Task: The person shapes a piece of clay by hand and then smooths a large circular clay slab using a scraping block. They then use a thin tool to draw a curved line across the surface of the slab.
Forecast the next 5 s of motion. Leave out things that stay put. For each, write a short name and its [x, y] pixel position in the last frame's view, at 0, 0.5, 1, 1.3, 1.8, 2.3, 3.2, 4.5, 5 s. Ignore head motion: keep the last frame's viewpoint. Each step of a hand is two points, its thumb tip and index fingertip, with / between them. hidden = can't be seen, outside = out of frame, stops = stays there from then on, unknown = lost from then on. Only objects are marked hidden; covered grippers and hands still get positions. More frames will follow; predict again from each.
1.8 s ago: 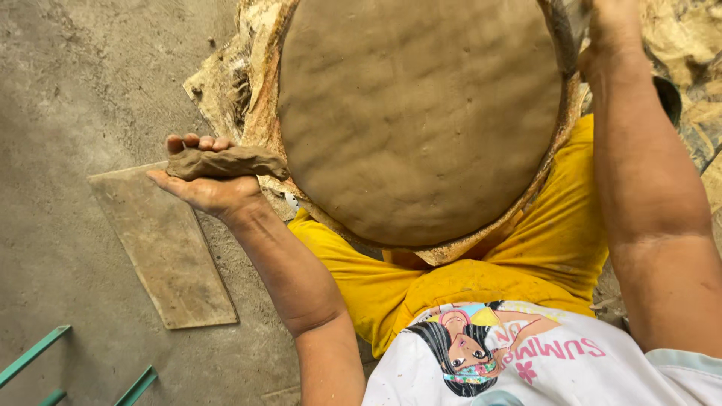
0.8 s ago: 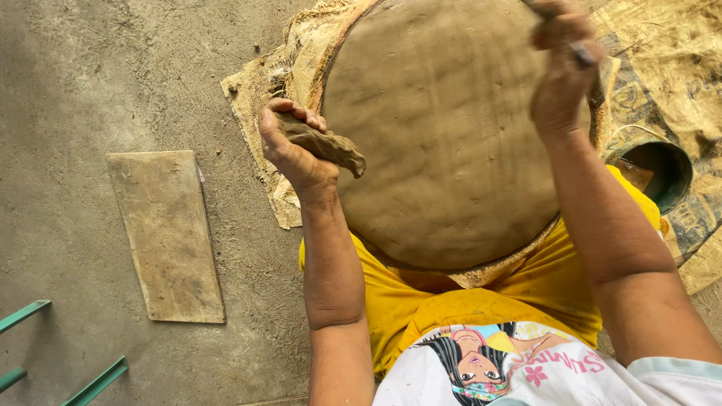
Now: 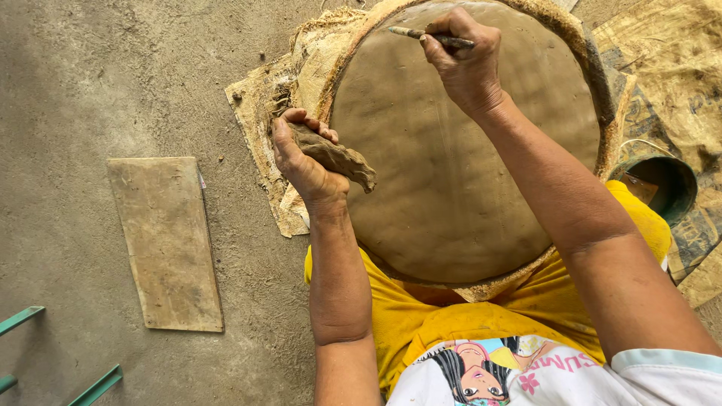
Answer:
thin carving tool: [431, 37] [429, 37] [427, 38] [426, 38] [423, 39] [420, 41] [409, 50] [402, 57] [408, 56]
right hand: [425, 35]/[430, 35] [422, 33]/[427, 35] [418, 36]/[425, 36] [418, 36]/[424, 36] [413, 37]/[420, 39] [412, 39]/[419, 39] [401, 50]/[407, 49] [394, 57]/[400, 54] [401, 57]/[408, 53]

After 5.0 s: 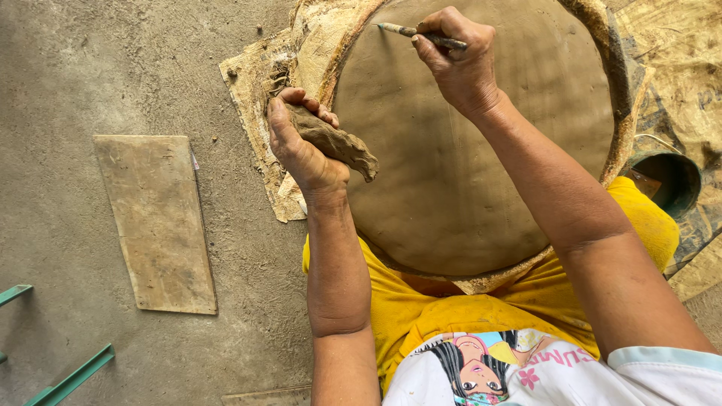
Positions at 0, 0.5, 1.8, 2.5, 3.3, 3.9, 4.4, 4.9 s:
thin carving tool: [422, 36] [435, 40] [477, 63] [488, 80] [497, 94] [497, 97] [494, 102] [496, 112]
right hand: [414, 36]/[422, 33] [428, 38]/[434, 35] [472, 62]/[477, 60] [483, 78]/[488, 75] [492, 94]/[498, 90] [491, 97]/[499, 93] [489, 101]/[496, 97] [492, 112]/[500, 107]

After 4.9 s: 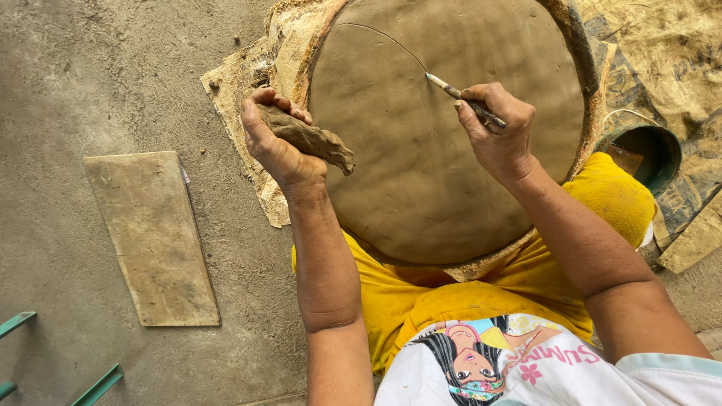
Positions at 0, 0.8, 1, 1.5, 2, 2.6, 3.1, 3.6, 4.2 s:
thin carving tool: [465, 100] [461, 122] [460, 125] [456, 136] [453, 148] [447, 157] [448, 154] [446, 155] [452, 151]
right hand: [460, 100]/[468, 95] [455, 122]/[462, 117] [453, 127]/[461, 122] [450, 138]/[456, 131] [447, 149]/[453, 142] [441, 159]/[447, 151] [444, 158]/[449, 150] [442, 158]/[446, 149] [449, 153]/[452, 146]

